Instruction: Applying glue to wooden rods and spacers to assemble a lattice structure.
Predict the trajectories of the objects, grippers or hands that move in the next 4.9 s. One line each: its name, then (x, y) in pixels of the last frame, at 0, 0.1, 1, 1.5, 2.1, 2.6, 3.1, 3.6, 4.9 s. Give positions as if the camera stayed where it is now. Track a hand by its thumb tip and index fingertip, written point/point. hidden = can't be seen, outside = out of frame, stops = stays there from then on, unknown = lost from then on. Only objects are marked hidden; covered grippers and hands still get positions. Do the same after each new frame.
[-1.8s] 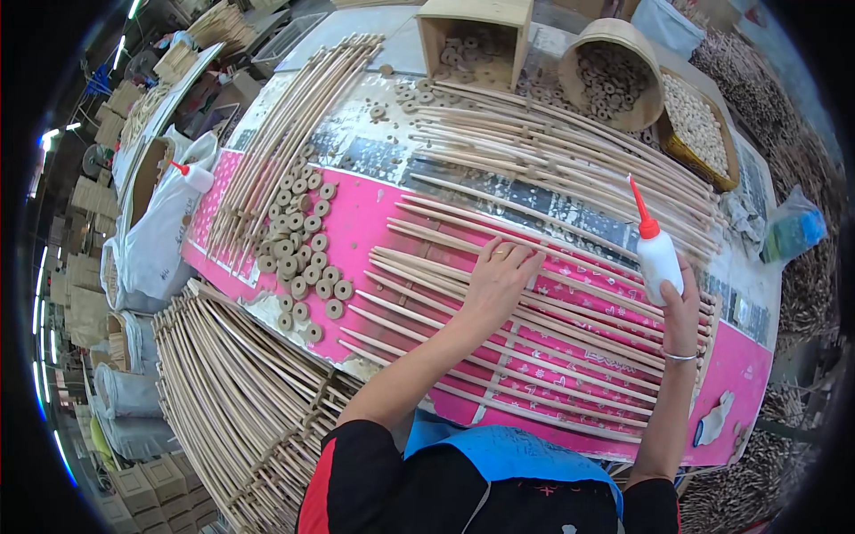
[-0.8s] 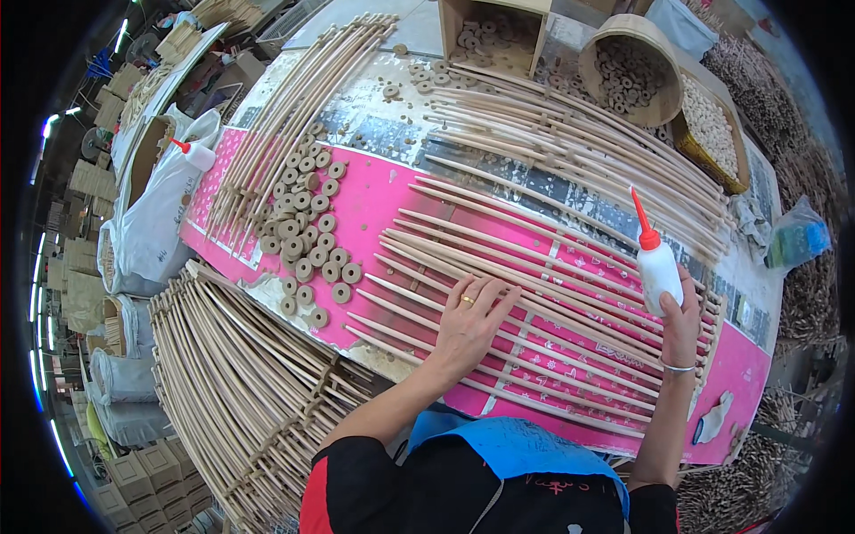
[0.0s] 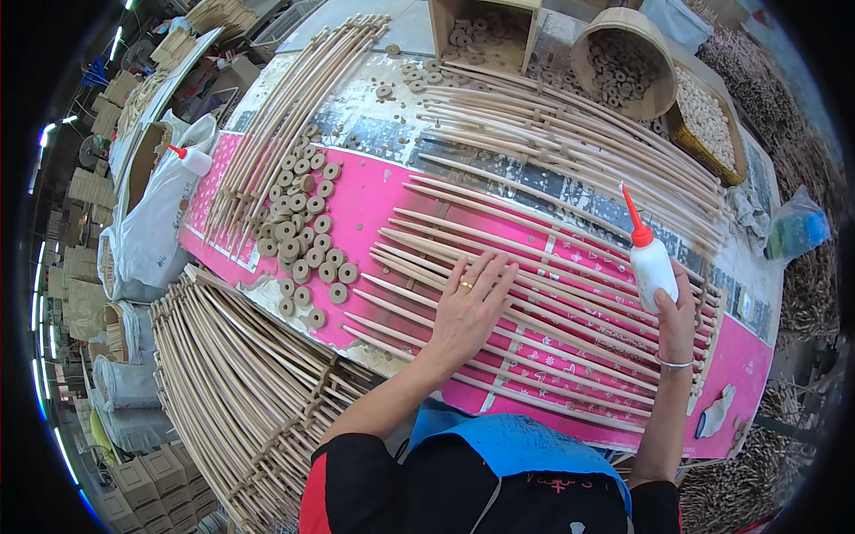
white glue bottle with red nozzle: (653, 270) (651, 268) (599, 216) (525, 171) (515, 171) (519, 174) (503, 188) (502, 195) (486, 221)
left hand: (502, 298)/(510, 270) (502, 296)/(510, 265) (540, 256)/(537, 206) (548, 241)/(533, 197) (548, 241)/(534, 198) unknown
right hand: (658, 290)/(661, 257) (656, 290)/(659, 256) (603, 243)/(613, 206) (534, 193)/(536, 156) (526, 191)/(525, 154) (528, 192)/(530, 157) (516, 209)/(514, 170) (515, 216)/(512, 178) (501, 242)/(487, 199)

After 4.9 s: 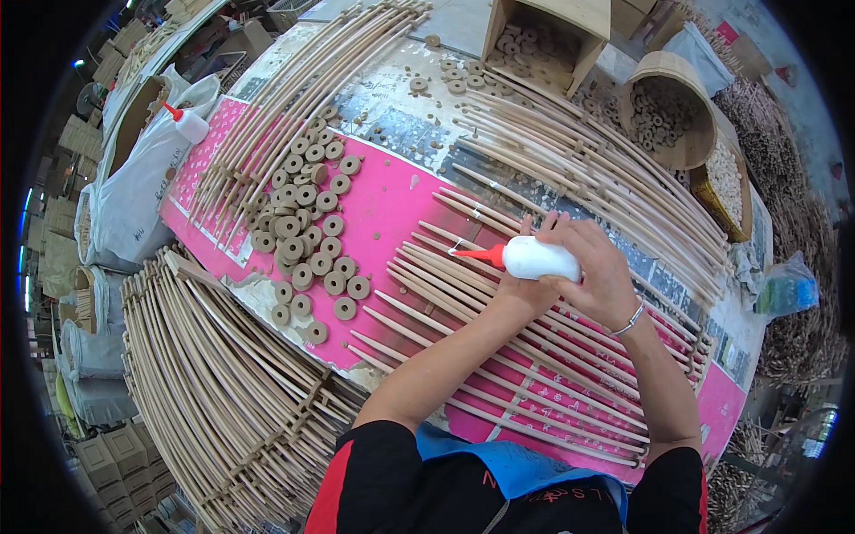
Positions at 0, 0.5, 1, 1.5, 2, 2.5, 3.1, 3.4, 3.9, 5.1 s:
white glue bottle with red nozzle: (537, 259) (529, 266) (526, 270) (531, 265) (528, 274) (525, 278) (518, 293) (516, 297) (513, 302) (500, 323)
right hand: (547, 282)/(545, 237) (544, 291)/(540, 243) (540, 296)/(537, 249) (546, 291)/(543, 243) (546, 300)/(542, 252) (543, 300)/(538, 252) (533, 311)/(534, 270) (531, 316)/(533, 274) (528, 323)/(529, 281) (519, 344)/(519, 300)

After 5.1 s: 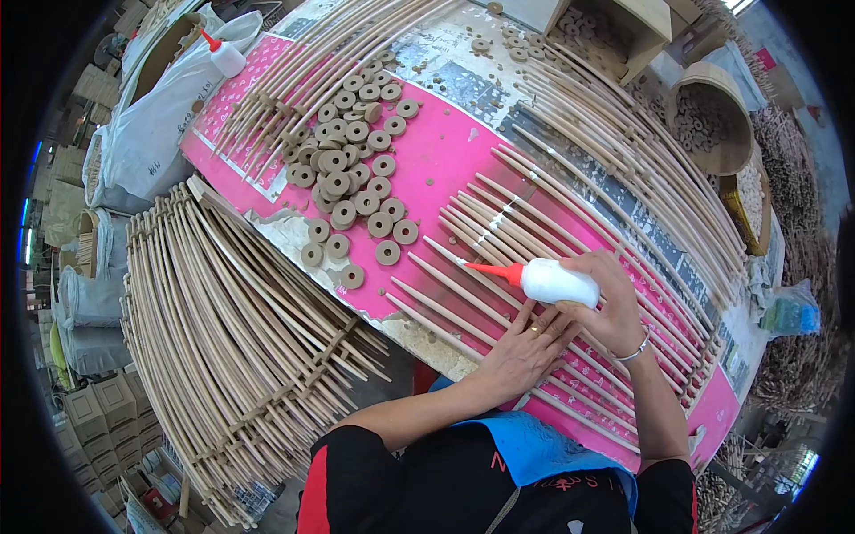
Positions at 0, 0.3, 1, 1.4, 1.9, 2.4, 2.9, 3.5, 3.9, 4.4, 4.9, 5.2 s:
white glue bottle with red nozzle: (556, 283) (545, 291) (532, 305) (527, 308) (511, 315) (670, 333) (713, 395) (720, 402) stops
long wooden rod: (625, 219) (625, 219) (625, 219) (625, 219) (625, 219) (625, 219) (625, 219) (625, 219) (611, 232) (617, 220) stops
brown ring spacer: hidden hidden hidden hidden hidden hidden hidden hidden (389, 91) (464, 95) (506, 109) (522, 119)
left hand: (563, 363)/(577, 322) (559, 362)/(571, 326) (559, 363)/(562, 338) (559, 361)/(559, 341) (552, 364)/(558, 341) (539, 356)/(559, 316) (530, 348)/(557, 309) (516, 251)/(533, 226) (379, 110)/(376, 89) (450, 97)/(451, 89) (480, 96)/(488, 102) (501, 106)/(504, 114)
right hand: (562, 309)/(569, 265) (553, 317)/(558, 273) (548, 328)/(545, 284) (543, 331)/(537, 288) (530, 337)/(519, 295) (654, 353)/(676, 319) (705, 396)/(715, 401) (686, 316)/(696, 302) (670, 290)/(674, 283) (678, 289)/(680, 283) stops

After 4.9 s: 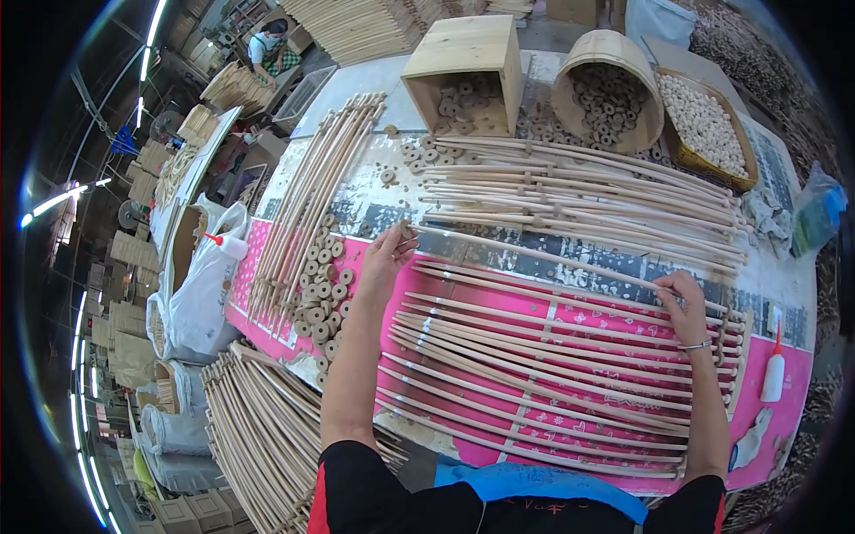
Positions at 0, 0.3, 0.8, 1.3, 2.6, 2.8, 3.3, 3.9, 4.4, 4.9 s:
long wooden rod: (568, 263) (565, 262) (568, 256) (589, 267) (584, 259) stops
brown ring spacer: (407, 231) (421, 233) (436, 232) (439, 232) (468, 231) stops
brown ring spacer: hidden hidden hidden hidden hidden hidden (346, 273) (404, 246) (403, 246) (422, 245)
left hand: (394, 226)/(407, 224) (411, 226)/(421, 228) (428, 225)/(433, 231) (422, 223)/(428, 227) (448, 246)/(449, 220) (357, 252)/(355, 235) (357, 279)/(348, 265) (393, 245)/(402, 238) (392, 245)/(403, 240) (411, 243)/(423, 241)
right hand: (662, 294)/(662, 287) (660, 293)/(660, 284) (652, 280)/(656, 273) (636, 283)/(643, 279) (656, 280)/(659, 271) (643, 300)/(644, 290) stops

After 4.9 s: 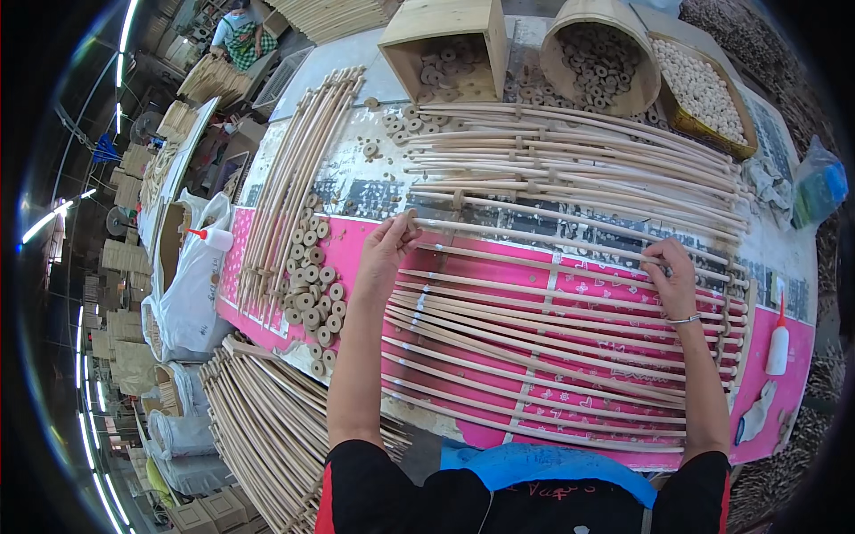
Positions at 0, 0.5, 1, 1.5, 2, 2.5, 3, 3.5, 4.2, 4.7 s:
white glue bottle with red nozzle: (778, 348) (778, 348) (774, 348) (693, 257) (507, 239) (510, 264) (506, 246) (506, 245) (778, 339) (779, 348)
long wooden rod: (565, 242) (566, 242) (568, 243) (571, 237) (610, 251) (607, 249) (611, 254) (614, 255) (580, 245) (575, 241)
brown ring spacer: (410, 219) (414, 223) (397, 215) (419, 216) (430, 220) (431, 220) (426, 224) (429, 225) (396, 221) (408, 222)
left hand: (399, 218)/(411, 215) (396, 220)/(414, 215) (382, 209)/(395, 206) (403, 211)/(414, 207) (409, 218)/(423, 214) (407, 220)/(421, 216) (404, 223)/(418, 218) (407, 224)/(420, 218) (385, 218)/(397, 215) (396, 218)/(408, 219)
right hand: (648, 266)/(650, 257) (641, 263)/(643, 254) (782, 342)/(798, 346) (693, 290)/(708, 253) (514, 262)/(519, 219) (520, 285)/(523, 244) (513, 267)/(521, 229) (515, 264)/(522, 226) (772, 337)/(786, 338) (699, 298)/(710, 272)

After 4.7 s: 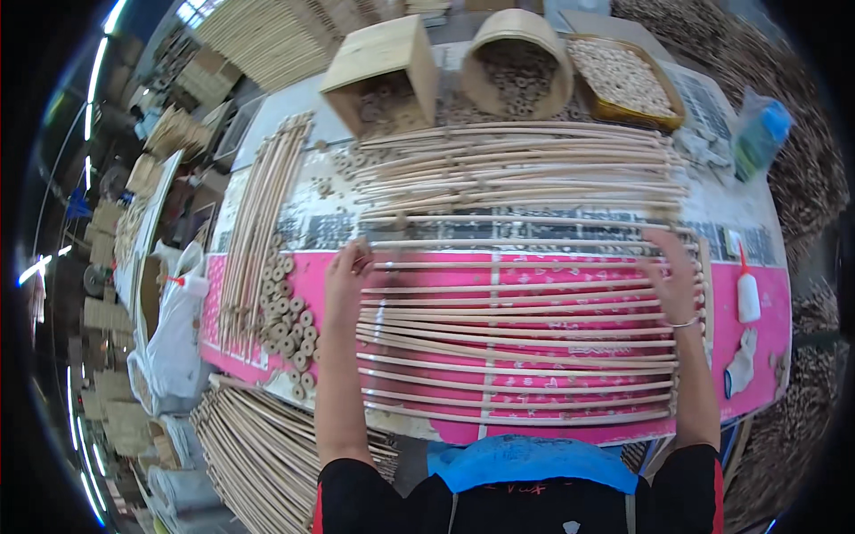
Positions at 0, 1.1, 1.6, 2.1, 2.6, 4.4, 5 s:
long wooden rod: (518, 264) (518, 264) (518, 264) (518, 264) (500, 269) (500, 256) (507, 252)
brown ring spacer: (363, 248) (395, 238) stops
brown ring spacer: hidden hidden hidden hidden (286, 292) (390, 257) (397, 254)
left hand: (350, 244)/(362, 244) (390, 253)/(380, 225) (396, 248)/(396, 229) (388, 247)/(388, 224) (301, 298)/(294, 284) (386, 257)/(343, 240) (392, 263)/(370, 237)
right hand: (647, 267)/(652, 240) (582, 244)/(584, 238) (572, 243)/(578, 241) (575, 240)/(578, 231) (583, 271)/(582, 262) (581, 263)/(584, 254) (575, 261)/(581, 255)

